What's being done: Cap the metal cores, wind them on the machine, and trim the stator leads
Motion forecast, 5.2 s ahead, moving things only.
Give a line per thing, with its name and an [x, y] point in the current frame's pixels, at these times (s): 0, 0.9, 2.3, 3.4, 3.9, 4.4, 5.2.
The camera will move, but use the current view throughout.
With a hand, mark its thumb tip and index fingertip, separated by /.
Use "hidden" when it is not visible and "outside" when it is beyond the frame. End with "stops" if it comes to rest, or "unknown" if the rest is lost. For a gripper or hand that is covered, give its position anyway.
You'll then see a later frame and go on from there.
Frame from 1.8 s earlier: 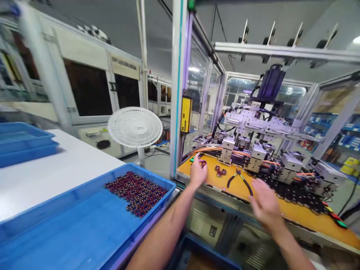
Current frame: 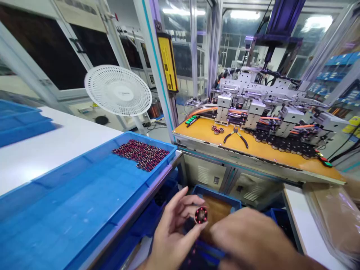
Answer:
red-wound ring stator: [201, 215] [216, 221] [222, 231] [222, 250] [220, 256] [219, 261] [221, 262]
left hand: [199, 221]/[185, 190] [213, 231]/[207, 194] [223, 247]/[225, 221] outside/[227, 247] outside/[223, 250] outside/[224, 253] outside/[225, 257]
right hand: outside/[225, 253] [220, 226]/[223, 230] [230, 234]/[236, 242] [227, 247]/[229, 255] [228, 250]/[234, 267] [229, 269]/outside outside/[229, 263]

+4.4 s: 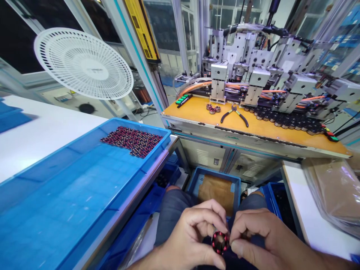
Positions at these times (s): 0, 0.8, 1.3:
right hand: [231, 250]/[236, 263] [240, 255]/[231, 247] [241, 244]/[235, 243]

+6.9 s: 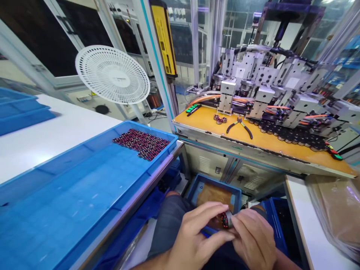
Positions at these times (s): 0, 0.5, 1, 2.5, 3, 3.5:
red-wound ring stator: [226, 220] [222, 217] [216, 220] [197, 198] [206, 203] [205, 204]
green and black cutting pliers: [240, 124] [240, 124] [240, 124] [254, 200] [224, 234] [226, 233]
left hand: [235, 240]/[233, 210] [224, 230]/[227, 213] [217, 227]/[226, 220] [196, 207]/[201, 202] [202, 212]/[209, 208] [202, 214]/[209, 210]
right hand: [233, 229]/[229, 223] [232, 224]/[229, 232] [248, 241]/[235, 240] [249, 212]/[247, 191] [233, 254]/[211, 253] [230, 269]/[213, 232]

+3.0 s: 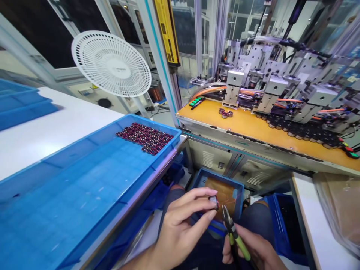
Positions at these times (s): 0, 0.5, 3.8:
red-wound ring stator: [214, 202] [213, 204] [116, 178]
green and black cutting pliers: [233, 234] [234, 232] [251, 119]
left hand: [210, 212]/[218, 208] [210, 213]/[218, 210] [112, 175]/[120, 172]
right hand: [246, 259]/[220, 254] outside/[221, 231] [248, 125]/[250, 120]

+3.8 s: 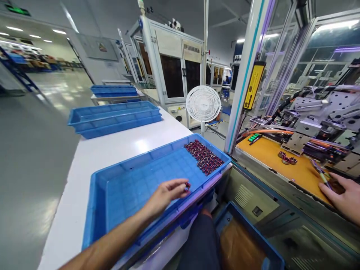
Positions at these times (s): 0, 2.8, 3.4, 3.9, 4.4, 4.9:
copper-wound ring stator: [282, 155] [265, 148] [247, 159] outside outside outside
left hand: [187, 185]/[188, 183] [268, 146]/[263, 141] [253, 165]/[240, 145] outside/[288, 247] outside/[299, 252] outside/[312, 269]

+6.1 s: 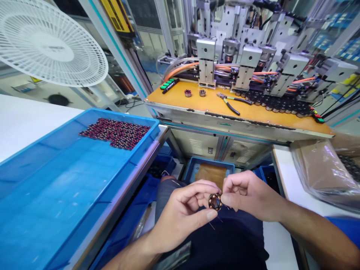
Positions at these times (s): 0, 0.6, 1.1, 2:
copper-wound ring stator: [215, 202] [222, 215] [212, 204] [205, 218]
left hand: [216, 214]/[220, 194] [225, 231]/[229, 214] [215, 219]/[215, 196] [209, 250]/[212, 211]
right hand: [221, 205]/[232, 204] [210, 203]/[217, 206] [219, 194]/[224, 196] [216, 213]/[218, 222]

